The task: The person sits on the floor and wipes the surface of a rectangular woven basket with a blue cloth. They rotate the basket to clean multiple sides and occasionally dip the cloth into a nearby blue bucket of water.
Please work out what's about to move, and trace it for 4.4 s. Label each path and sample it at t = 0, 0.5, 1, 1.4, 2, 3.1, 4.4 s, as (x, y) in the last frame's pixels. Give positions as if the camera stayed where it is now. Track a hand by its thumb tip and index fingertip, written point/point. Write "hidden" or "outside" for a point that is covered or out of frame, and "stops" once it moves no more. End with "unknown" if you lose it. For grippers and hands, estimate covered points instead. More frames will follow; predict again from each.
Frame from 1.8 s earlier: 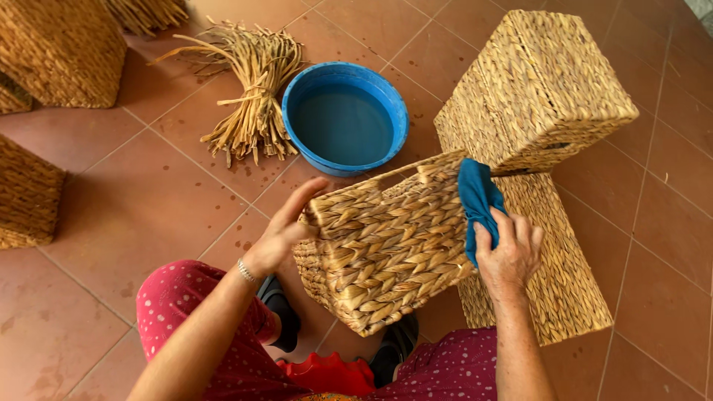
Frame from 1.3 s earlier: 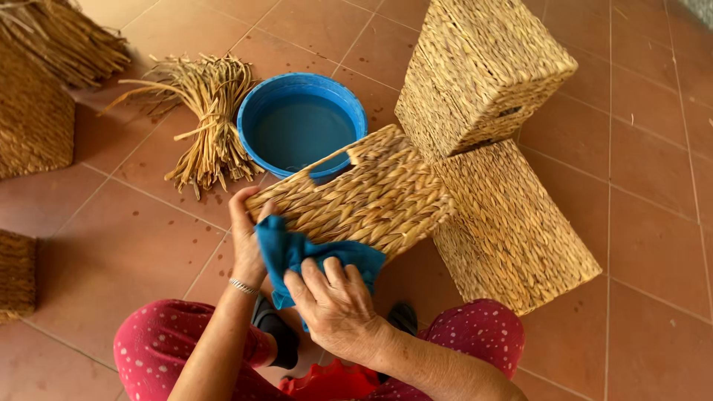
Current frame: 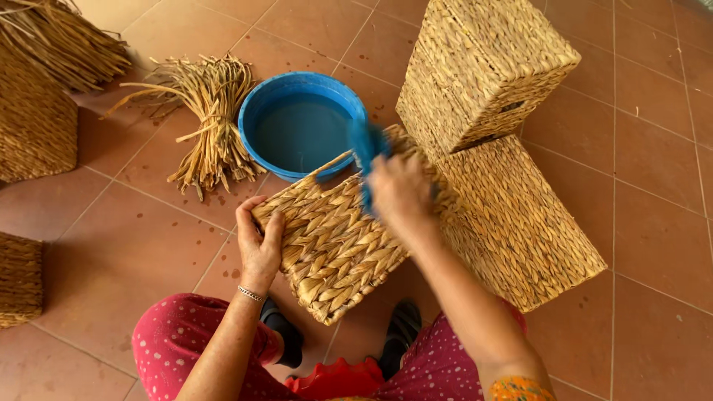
rectangular woven basket: (348, 226) (340, 221) (354, 211) (349, 218) (354, 217) (367, 214) (359, 231)
blue cloth: (370, 156) (395, 180) (318, 277) (442, 171) (349, 236) (458, 178) (428, 197)
left hand: (279, 212)/(265, 199) (274, 212)/(262, 199) (276, 210)/(263, 197) (276, 210)/(263, 197) (277, 209)/(263, 196) (280, 262)/(292, 266) (287, 251)/(274, 246)
right hand: (369, 178)/(376, 157) (410, 205)/(414, 187) (323, 302)/(325, 273) (435, 190)/(444, 173) (377, 252)/(375, 234) (457, 182)/(466, 165) (429, 219)/(438, 197)

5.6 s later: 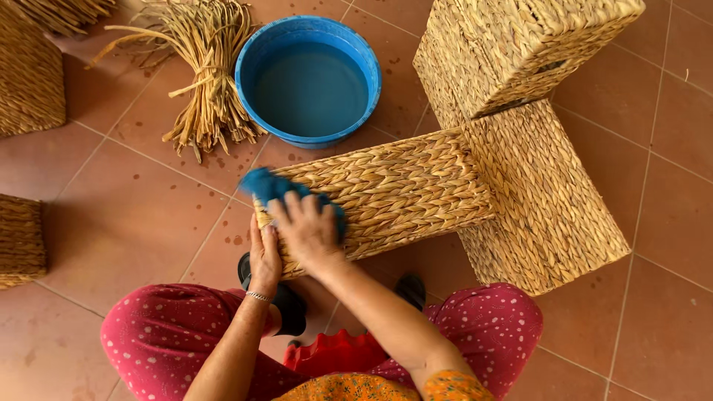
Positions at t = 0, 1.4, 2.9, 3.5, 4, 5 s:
rectangular woven basket: (373, 198) (360, 207) (367, 204) (363, 204) (352, 205) (359, 207)
blue cloth: (284, 195) (478, 199) (411, 222) (256, 258) (389, 224) (363, 168)
left hand: (268, 228)/(255, 211) (265, 228)/(262, 212) (261, 227)/(259, 212) (238, 239)/(264, 234) (241, 232)/(253, 221) (274, 235)/(251, 216)
right hand: (294, 218)/(290, 201) (461, 211)/(473, 200) (419, 239)/(422, 223) (264, 285)/(263, 260) (374, 241)/(383, 222) (348, 165)/(352, 169)

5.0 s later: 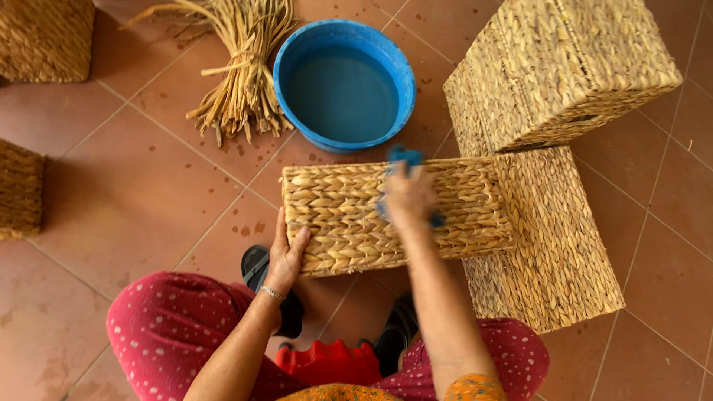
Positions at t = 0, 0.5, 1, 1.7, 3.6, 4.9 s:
rectangular woven basket: (396, 216) (401, 217) (407, 214) (407, 217) (378, 210) (387, 200)
blue cloth: (405, 178) (418, 167) (342, 211) (541, 263) (450, 197) (344, 277)
left hand: (308, 230)/(285, 207) (309, 232)/(290, 206) (302, 228)/(294, 208) (322, 251)/(303, 220) (314, 229)/(289, 215) (304, 232)/(295, 222)
right hand: (392, 173)/(393, 177) (422, 173)/(432, 166) (343, 233)/(348, 225) (547, 253)/(550, 250) (447, 206)/(452, 201) (343, 297)/(346, 278)

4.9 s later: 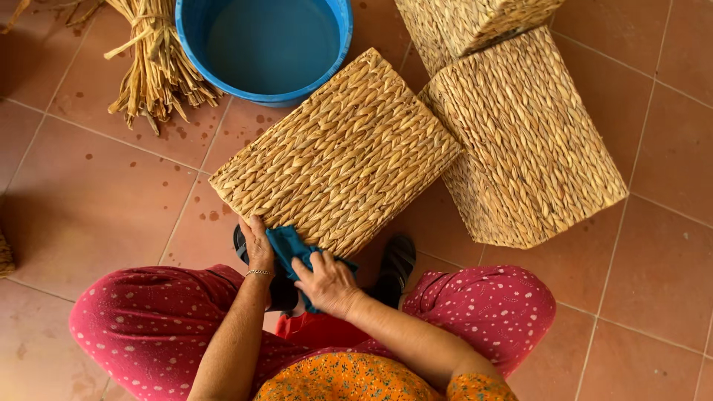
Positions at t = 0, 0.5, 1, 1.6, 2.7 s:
blue cloth: (299, 254) (417, 164) (358, 206) (374, 213) (329, 254)
left hand: (253, 215)/(244, 206) (278, 224)/(256, 222) (277, 220)/(256, 219) stops
right hand: (303, 274)/(300, 254) (403, 183)/(415, 168) (366, 224)/(362, 211) (363, 227)/(382, 202) (334, 275)/(330, 246)

